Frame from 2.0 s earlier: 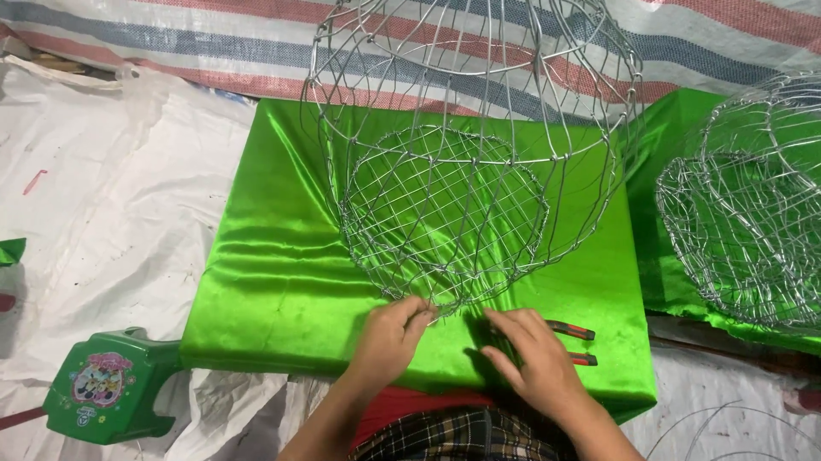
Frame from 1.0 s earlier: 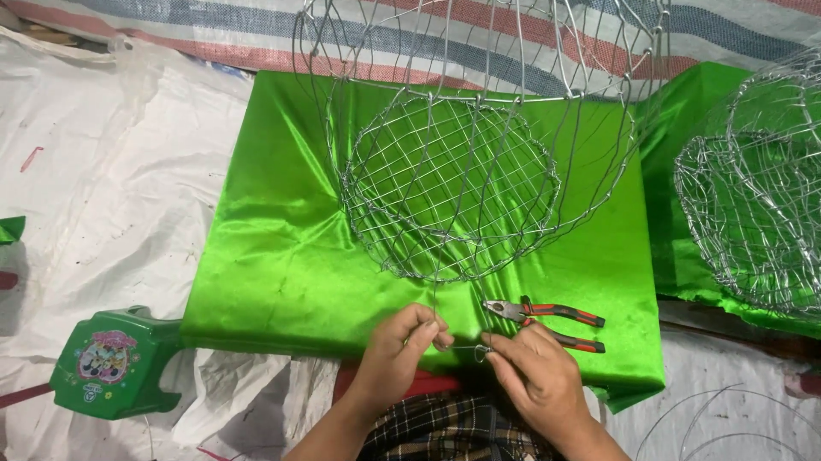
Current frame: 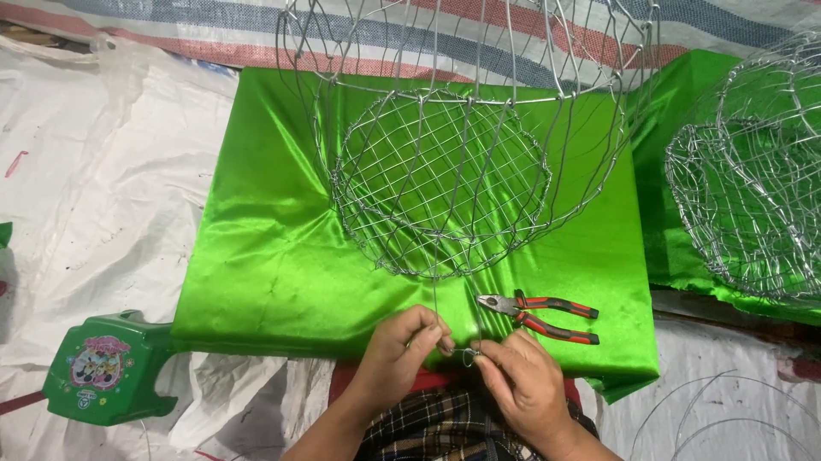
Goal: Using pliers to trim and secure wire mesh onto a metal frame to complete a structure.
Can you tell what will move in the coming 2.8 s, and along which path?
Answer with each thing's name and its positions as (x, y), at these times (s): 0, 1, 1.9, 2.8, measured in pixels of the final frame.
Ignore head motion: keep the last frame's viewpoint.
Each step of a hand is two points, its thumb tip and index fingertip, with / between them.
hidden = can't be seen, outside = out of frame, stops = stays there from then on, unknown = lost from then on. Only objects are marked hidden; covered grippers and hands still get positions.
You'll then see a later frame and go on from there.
wire cage door with latch: (455, 319) (455, 319) (437, 273) (438, 277)
left hand: (439, 331)/(444, 344) (443, 355)/(443, 356) (413, 287)/(419, 284) (417, 293)/(420, 294)
right hand: (476, 359)/(478, 343) (469, 360)/(473, 339) (454, 303)/(457, 280) (456, 301)/(456, 298)

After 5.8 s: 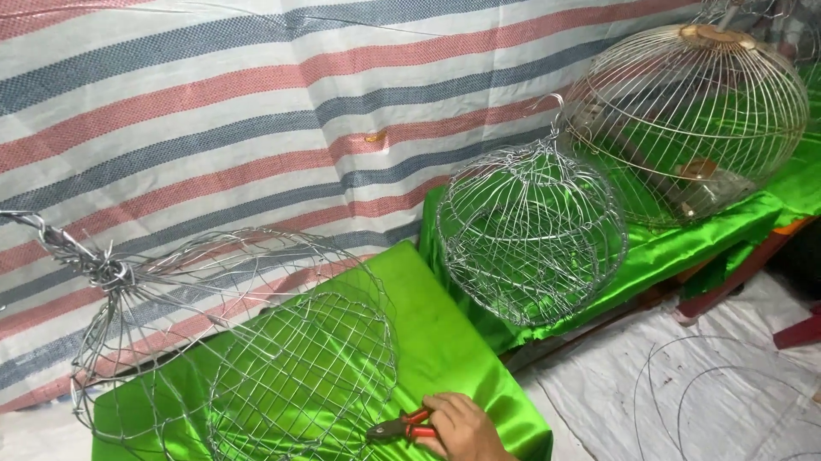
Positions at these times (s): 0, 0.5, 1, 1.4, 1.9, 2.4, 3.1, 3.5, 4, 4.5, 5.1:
red and black pliers: (408, 428) (408, 423) (460, 390) (464, 392) (458, 399) (453, 404) (448, 407) (448, 407) (446, 408) stops
wire cage door with latch: hidden hidden (333, 455) (333, 458) (333, 458) (336, 457) outside outside outside outside outside
right hand: (413, 442)/(426, 408) (427, 429)/(428, 414) (460, 401)/(453, 381) (463, 400)/(459, 373) (464, 407)/(454, 382) (463, 412)/(449, 383) stops

